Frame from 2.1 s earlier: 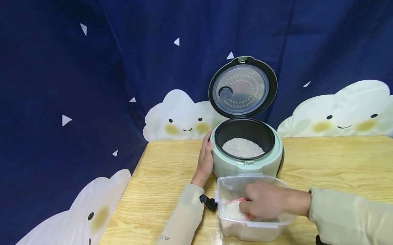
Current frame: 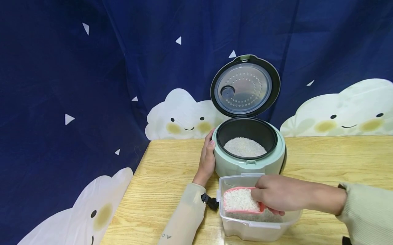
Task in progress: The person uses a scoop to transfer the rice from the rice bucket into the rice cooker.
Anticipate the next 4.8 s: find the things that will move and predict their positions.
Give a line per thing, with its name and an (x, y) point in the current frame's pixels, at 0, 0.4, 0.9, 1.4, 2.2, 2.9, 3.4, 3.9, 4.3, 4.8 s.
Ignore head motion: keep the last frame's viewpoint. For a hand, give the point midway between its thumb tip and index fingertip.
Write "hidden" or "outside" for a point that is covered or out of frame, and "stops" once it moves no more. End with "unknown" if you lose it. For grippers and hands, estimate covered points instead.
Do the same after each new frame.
red plastic rice scoop: (247, 201) (247, 192) (253, 174) (258, 151) (259, 133) (257, 130) (258, 124) (260, 123) (260, 128) (257, 145)
right hand: (261, 202) (265, 196) (271, 178) (273, 158) (273, 140) (267, 137) (270, 132) (273, 129) (275, 134) (274, 152)

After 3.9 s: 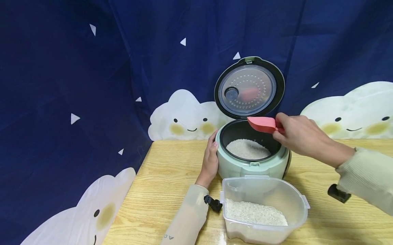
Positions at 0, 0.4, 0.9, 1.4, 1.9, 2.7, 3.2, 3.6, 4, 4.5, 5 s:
red plastic rice scoop: (264, 125) (264, 130) (262, 147) (260, 162) (261, 182) (268, 200) (262, 206) (262, 216) (261, 217) (255, 211) (252, 210)
right hand: (277, 130) (279, 136) (278, 154) (279, 171) (280, 191) (284, 200) (275, 205) (268, 209) (267, 208) (264, 208) (261, 212)

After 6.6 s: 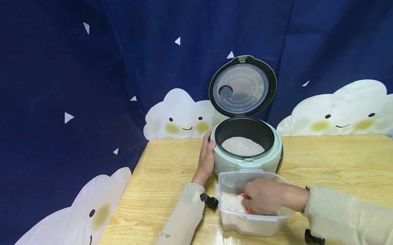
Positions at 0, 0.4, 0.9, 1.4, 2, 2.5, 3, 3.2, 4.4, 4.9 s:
red plastic rice scoop: (243, 203) (241, 203) (238, 203) (238, 201) (240, 199) (241, 198) (243, 195) (245, 192) (260, 156) (259, 140)
right hand: (249, 207) (248, 207) (249, 205) (253, 203) (255, 201) (259, 199) (263, 197) (266, 195) (281, 163) (277, 146)

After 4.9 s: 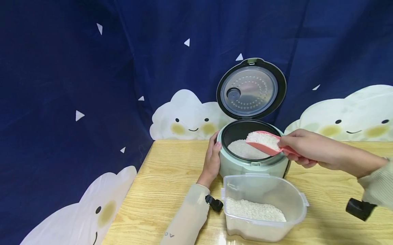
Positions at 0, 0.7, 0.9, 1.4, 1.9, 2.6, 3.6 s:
red plastic rice scoop: (266, 143) (265, 135) (264, 133) (266, 126) (267, 123) (263, 134) (264, 161)
right hand: (286, 150) (278, 141) (276, 138) (280, 132) (281, 132) (278, 144) (281, 172)

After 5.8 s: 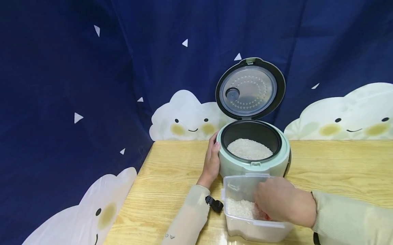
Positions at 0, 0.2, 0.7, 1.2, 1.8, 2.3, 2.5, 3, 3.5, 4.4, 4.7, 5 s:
red plastic rice scoop: (261, 214) (260, 214) (258, 212) (256, 211) (257, 211) (254, 210) (253, 209) (250, 208) (247, 208) stops
right hand: (269, 205) (266, 205) (266, 206) (266, 204) (265, 204) (265, 205) (266, 207) (261, 209) (257, 211) stops

